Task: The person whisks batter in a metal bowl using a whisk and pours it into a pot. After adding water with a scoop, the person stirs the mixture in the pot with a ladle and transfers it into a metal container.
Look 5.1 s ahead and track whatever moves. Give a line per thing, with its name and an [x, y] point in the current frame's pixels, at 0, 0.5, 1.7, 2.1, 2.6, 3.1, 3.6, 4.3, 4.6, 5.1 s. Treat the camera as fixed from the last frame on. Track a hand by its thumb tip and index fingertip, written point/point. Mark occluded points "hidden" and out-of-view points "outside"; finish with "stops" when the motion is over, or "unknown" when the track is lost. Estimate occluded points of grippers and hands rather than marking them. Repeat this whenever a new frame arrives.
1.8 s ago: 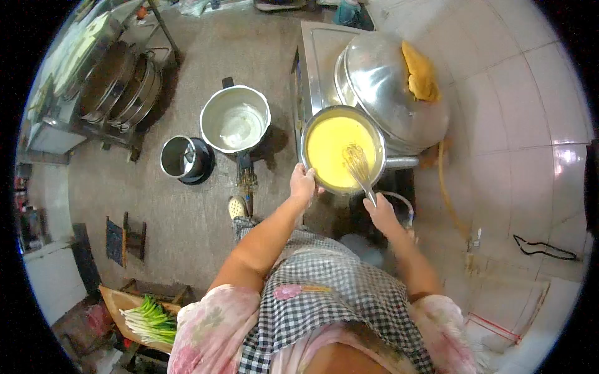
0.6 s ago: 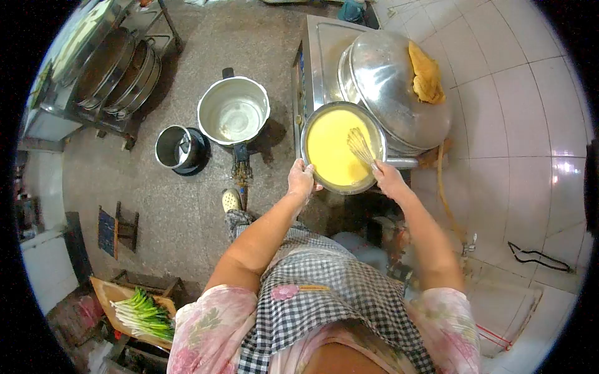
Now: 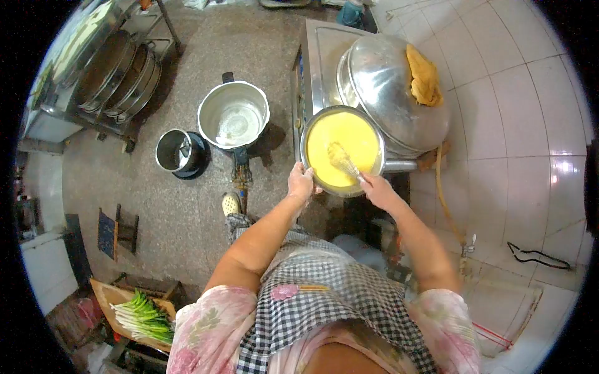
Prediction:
wire whisk: [348, 166] [358, 178] [359, 183] [342, 149] [358, 177] [348, 162] [355, 177] [367, 146] [376, 172] [339, 155]
right hand: [364, 184]/[362, 179] [375, 190]/[372, 185] [379, 195]/[374, 187] [359, 169]/[355, 161] [373, 192]/[370, 186] [363, 179]/[362, 174] [368, 193]/[366, 187] [382, 164]/[384, 152] [393, 184]/[392, 176] [357, 174]/[353, 165]

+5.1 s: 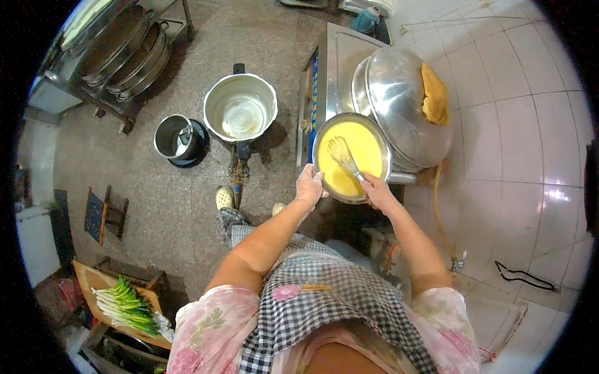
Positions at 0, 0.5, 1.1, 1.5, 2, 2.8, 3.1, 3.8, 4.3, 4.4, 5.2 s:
wire whisk: [348, 162] [386, 167] [349, 168] [346, 184] [383, 179] [359, 168] [366, 168] [361, 169] [385, 159] [387, 171] [367, 154]
right hand: [364, 182]/[360, 174] [405, 180]/[405, 172] [360, 182]/[353, 182] [357, 195]/[352, 197] [393, 188]/[394, 188] [375, 185]/[373, 181] [378, 187]/[376, 180] [377, 184]/[376, 175] [405, 169]/[405, 165] [407, 184]/[407, 179] [379, 172]/[382, 165]

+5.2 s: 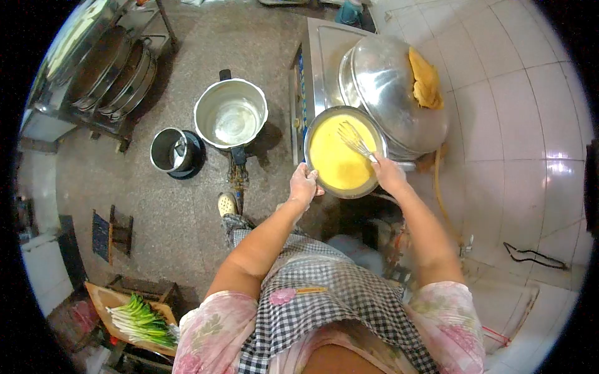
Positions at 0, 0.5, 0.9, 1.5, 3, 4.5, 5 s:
metal mixing bowl: [345, 152] [346, 151] [345, 152] [344, 152] [328, 154] [188, 140] [180, 109]
wire whisk: [360, 147] [368, 182] [369, 162] [354, 144] [359, 172] [273, 135] [279, 148]
left hand: [316, 172]/[316, 171] [315, 170]/[316, 170] [316, 171]/[315, 172] [316, 171]/[315, 171] [306, 181]/[307, 175] [180, 166]/[179, 166] [169, 136]/[159, 126]
right hand: [374, 164]/[377, 156] [387, 192]/[384, 185] [383, 176]/[383, 170] [373, 158]/[372, 147] [378, 201]/[378, 197] [272, 167]/[276, 168] [279, 178]/[283, 178]

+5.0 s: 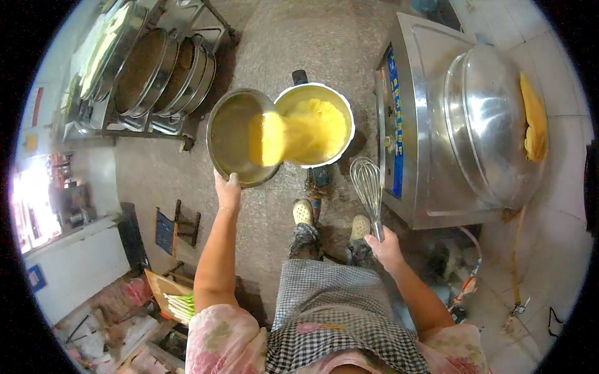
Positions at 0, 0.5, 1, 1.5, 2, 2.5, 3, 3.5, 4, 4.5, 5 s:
metal mixing bowl: [246, 137] [268, 122] [254, 140] [275, 194] [220, 203] [197, 207] [201, 207] [187, 200] [179, 211] [173, 236] [193, 282]
wire whisk: [372, 198] [373, 199] [356, 189] [272, 221] [216, 219] [200, 217] [204, 217] [190, 213] [184, 227] [181, 246] [201, 287]
long metal ladle: [252, 154] [252, 154] [252, 154] [252, 154] [252, 154] [252, 154] [242, 171] [261, 167] [256, 164] [225, 164] [225, 169]
left hand: [235, 172]/[222, 160] [248, 160]/[229, 136] [263, 176]/[259, 170] [284, 227]/[289, 221] [226, 231]/[230, 229] [205, 230]/[206, 228] [207, 232]/[208, 229] [194, 231]/[195, 229] [187, 244]/[191, 242] [186, 261]/[189, 256] [211, 296]/[212, 293]
right hand: [368, 236]/[372, 236] [369, 236]/[374, 238] [356, 231]/[361, 231] [285, 245]/[289, 247] [233, 235]/[239, 238] [250, 159]/[249, 149] [248, 182]/[252, 181] [265, 237]/[270, 220] [238, 239]/[242, 239] [208, 188]/[209, 185] [207, 208]/[208, 209]

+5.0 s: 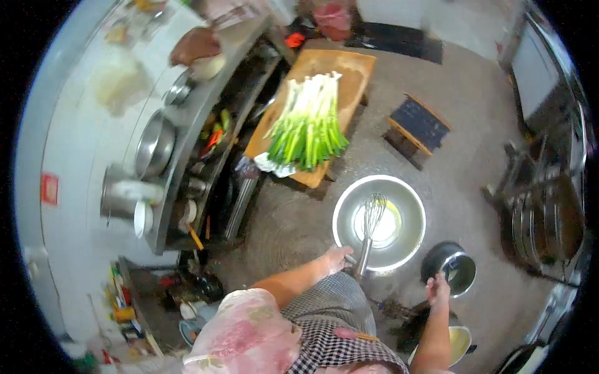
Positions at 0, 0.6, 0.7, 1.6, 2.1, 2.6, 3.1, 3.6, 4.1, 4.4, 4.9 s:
metal mixing bowl: [379, 223] [258, 281] [235, 282] [203, 298] [213, 299] [236, 334] [290, 349] [455, 222] [567, 143] hidden hidden
wire whisk: [369, 235] [260, 293] [238, 294] [210, 297] [214, 290] [224, 327] [273, 351] [447, 244] [566, 158] hidden hidden
left hand: [353, 249]/[355, 247] [259, 311]/[264, 306] [242, 310]/[245, 307] [217, 310]/[220, 309] [226, 298]/[230, 295] [253, 320]/[255, 321] [285, 315]/[289, 317] [419, 197]/[423, 200] [547, 121]/[546, 123] unknown
right hand: [439, 275]/[437, 275] [385, 321]/[387, 329] [372, 310]/[375, 318] [155, 187]/[156, 181] [131, 188]/[132, 181] [141, 258]/[140, 256] [216, 303]/[220, 308] [313, 317]/[317, 318] [380, 313]/[375, 312] [462, 317]/[458, 316] [477, 312]/[473, 314]

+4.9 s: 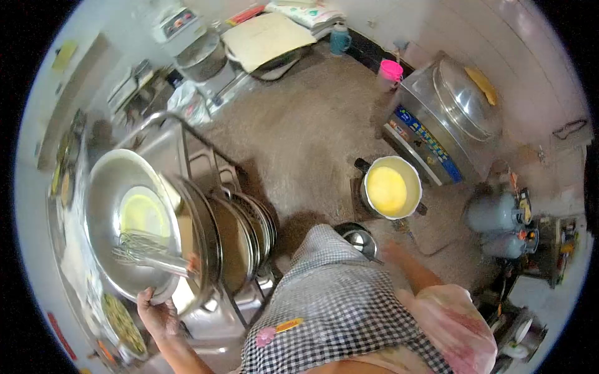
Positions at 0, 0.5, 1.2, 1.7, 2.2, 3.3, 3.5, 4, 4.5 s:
metal mixing bowl: [132, 225] [240, 46] outside [343, 21] [343, 35] [416, 64] [419, 78] [433, 79] [437, 80]
wire whisk: [154, 257] [244, 74] [323, 8] [340, 24] [338, 36] [414, 64] [416, 77] [430, 77] [433, 78]
pink plastic water scoop: [390, 71] [390, 71] [390, 71] [390, 71] [394, 71] [428, 86] [420, 101] [437, 121] [467, 117]
left hand: [148, 289]/[148, 281] [228, 82]/[229, 82] [310, 8]/[310, 10] [339, 15]/[335, 20] [338, 25]/[336, 29] [401, 54]/[402, 61] [404, 66]/[405, 72] [424, 65]/[421, 70] [484, 92]/[490, 93]
right hand: [379, 254]/[380, 249] [381, 169]/[382, 174] [381, 73]/[381, 77] [399, 73]/[401, 77] [392, 78]/[394, 80] [391, 67]/[391, 71] [386, 76]/[384, 80] [408, 94]/[406, 96] [440, 92]/[439, 98]

